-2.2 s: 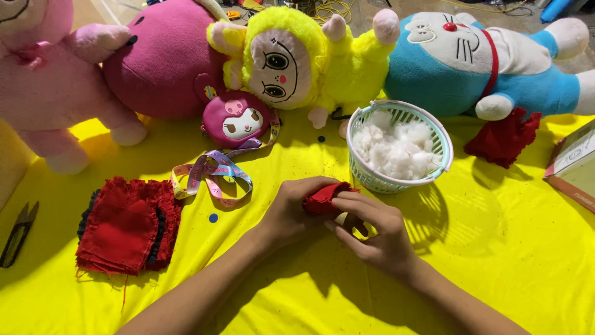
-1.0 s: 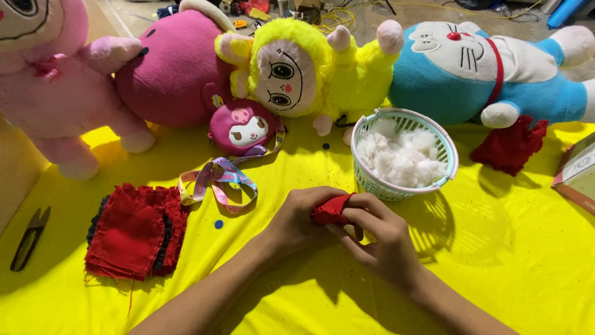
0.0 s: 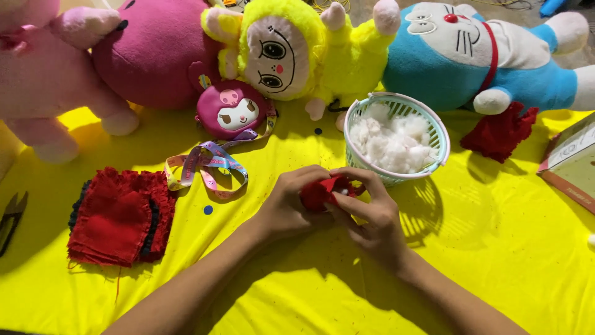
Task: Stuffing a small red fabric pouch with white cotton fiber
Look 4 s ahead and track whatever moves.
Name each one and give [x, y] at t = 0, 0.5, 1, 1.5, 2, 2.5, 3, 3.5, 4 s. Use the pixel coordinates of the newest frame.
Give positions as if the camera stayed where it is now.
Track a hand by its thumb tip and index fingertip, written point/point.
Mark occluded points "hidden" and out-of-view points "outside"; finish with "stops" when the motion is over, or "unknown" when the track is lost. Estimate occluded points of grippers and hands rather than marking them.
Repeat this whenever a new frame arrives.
small red fabric pouch: [324, 194] [326, 192] [325, 196] [307, 169] [320, 172] [324, 190] [325, 187] [329, 193] [332, 184]
white cotton tuft: hidden hidden hidden [333, 197] [358, 189] [353, 192] [346, 191] [349, 193] [345, 189]
left hand: [341, 217]/[342, 185] [328, 176]/[333, 188] [330, 178]/[327, 195] [295, 149]/[302, 161] [327, 188]/[321, 159] [335, 206]/[331, 181] [332, 203]/[343, 159] [322, 217]/[341, 171] [321, 198]/[338, 157]
right hand: [328, 203]/[323, 193] [337, 205]/[331, 184] [322, 208]/[327, 198] [336, 217]/[339, 204] [352, 186]/[351, 179] [346, 192]/[351, 191] [347, 196]/[345, 185] [341, 194]/[348, 190] [342, 187]/[338, 181]

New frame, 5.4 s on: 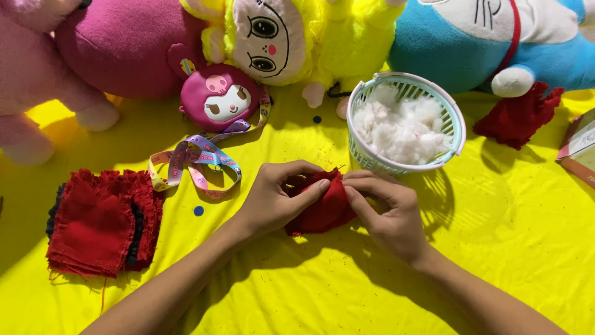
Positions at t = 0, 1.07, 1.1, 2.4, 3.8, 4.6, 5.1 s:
small red fabric pouch: [323, 204] [327, 199] [328, 200] [325, 207] [319, 206] [318, 193] [321, 194]
left hand: [326, 182]/[330, 175] [319, 173]/[325, 171] [320, 174]/[326, 172] [320, 172]/[326, 170] [323, 173]/[325, 187] [329, 192]/[329, 153] [321, 213]/[338, 157]
right hand: [345, 187]/[337, 185] [335, 210]/[347, 175] [335, 211]/[349, 177] [332, 203]/[336, 191] [327, 216]/[336, 187] [336, 217]/[330, 204] [333, 216]/[333, 204]

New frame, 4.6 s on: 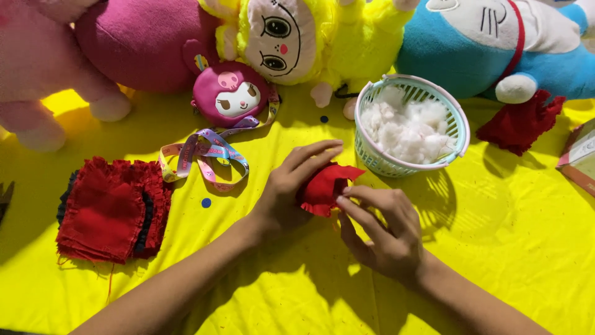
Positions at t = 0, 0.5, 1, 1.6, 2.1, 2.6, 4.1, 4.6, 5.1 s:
left hand: [338, 188]/[340, 150] [329, 210]/[349, 155] [331, 207]/[332, 162] [333, 216]/[347, 168] [332, 176]/[333, 176] [334, 176]/[337, 180] [319, 159]/[329, 164] [317, 159]/[328, 162] [325, 164]/[332, 164]
right hand: [345, 212]/[339, 199] [341, 211]/[341, 200] [342, 203]/[337, 200] [338, 204]/[341, 203] [334, 207]/[334, 203] [335, 213]/[326, 219] [344, 204]/[337, 194] [337, 206]/[336, 180] [332, 214]/[327, 186]

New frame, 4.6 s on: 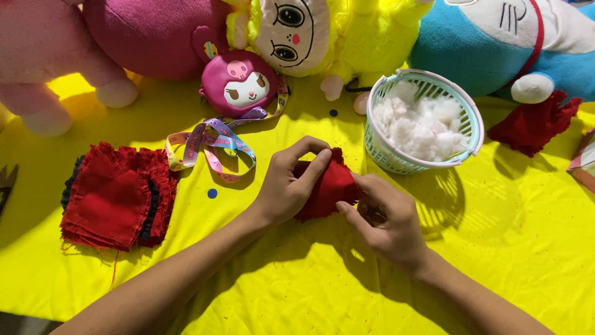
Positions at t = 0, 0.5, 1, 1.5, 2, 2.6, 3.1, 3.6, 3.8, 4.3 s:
small red fabric pouch: [328, 187] [326, 190] [329, 193] [335, 197] [335, 207] [341, 190] [342, 178] [347, 177] [343, 175] [332, 195]
left hand: [325, 154]/[336, 157] [333, 158]/[340, 159] [341, 161]/[350, 165] [347, 168]/[352, 175] [344, 170]/[348, 171] [349, 182]/[346, 172] [351, 193]/[348, 164] [352, 196]/[353, 156] [344, 202]/[352, 153] [342, 169]/[345, 184]
right hand: [344, 201]/[344, 176] [339, 209]/[335, 181] [329, 212]/[346, 206] [336, 213]/[339, 191] [343, 209]/[338, 208] [338, 208]/[344, 190] [356, 194]/[358, 183] [361, 190]/[367, 185] [355, 192]/[367, 183] [343, 212]/[351, 184]

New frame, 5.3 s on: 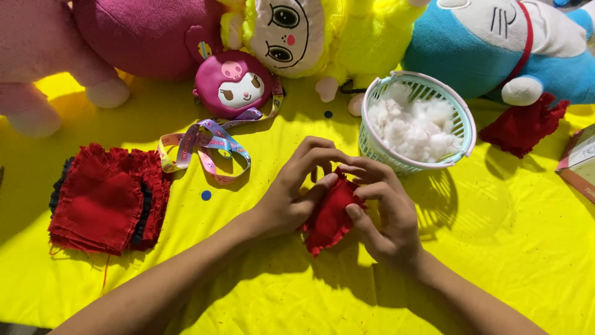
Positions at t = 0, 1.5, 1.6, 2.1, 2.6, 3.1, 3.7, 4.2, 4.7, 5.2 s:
small red fabric pouch: [331, 211] [328, 215] [328, 219] [328, 209] [344, 184] [342, 185] [341, 194] [341, 194] [335, 195] [334, 193]
white cotton tuft: hidden hidden hidden hidden hidden hidden [412, 145] [400, 164] [405, 169] [418, 202]
left hand: [334, 173]/[351, 155] [338, 183]/[340, 184] [339, 185]/[341, 186] [341, 174]/[346, 171] [335, 168]/[344, 172] [337, 168]/[333, 184] [339, 173]/[344, 181] [338, 172]/[351, 175] [338, 186]/[343, 173] [338, 214]/[344, 152]
right hand: [349, 204]/[351, 201] [334, 233]/[328, 206] [330, 239]/[329, 221] [325, 225]/[337, 195] [333, 212]/[361, 171] [386, 163]/[395, 143] [407, 156]/[423, 133] [394, 162]/[391, 152] [403, 159]/[401, 148] [401, 173]/[384, 176]

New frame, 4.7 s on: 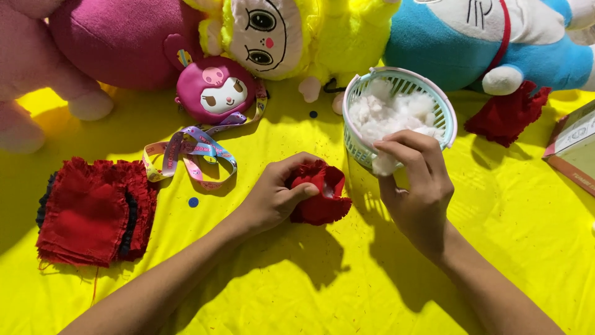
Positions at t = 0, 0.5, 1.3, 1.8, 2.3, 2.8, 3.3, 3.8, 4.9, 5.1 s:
white cotton tuft: [386, 163] [399, 195] [378, 201] [350, 195] [343, 199] [336, 193] hidden hidden hidden hidden
small white cotton scrap: hidden [354, 170] [342, 214] stops
left hand: [321, 184]/[328, 171] [321, 211]/[326, 150] [332, 207]/[323, 172] [332, 205]/[329, 168] [327, 182]/[322, 180] [330, 183]/[325, 184] [320, 170]/[317, 180] [319, 167]/[320, 176] [329, 203]/[323, 170] [329, 205]/[327, 171]
right hand: [384, 153]/[380, 143] [381, 168]/[364, 171] [365, 182]/[359, 169] [344, 191]/[338, 179] [344, 206]/[328, 213] [335, 199]/[332, 194] [316, 215]/[323, 201] [320, 210]/[320, 200] [342, 193]/[332, 191] [337, 195]/[328, 191]

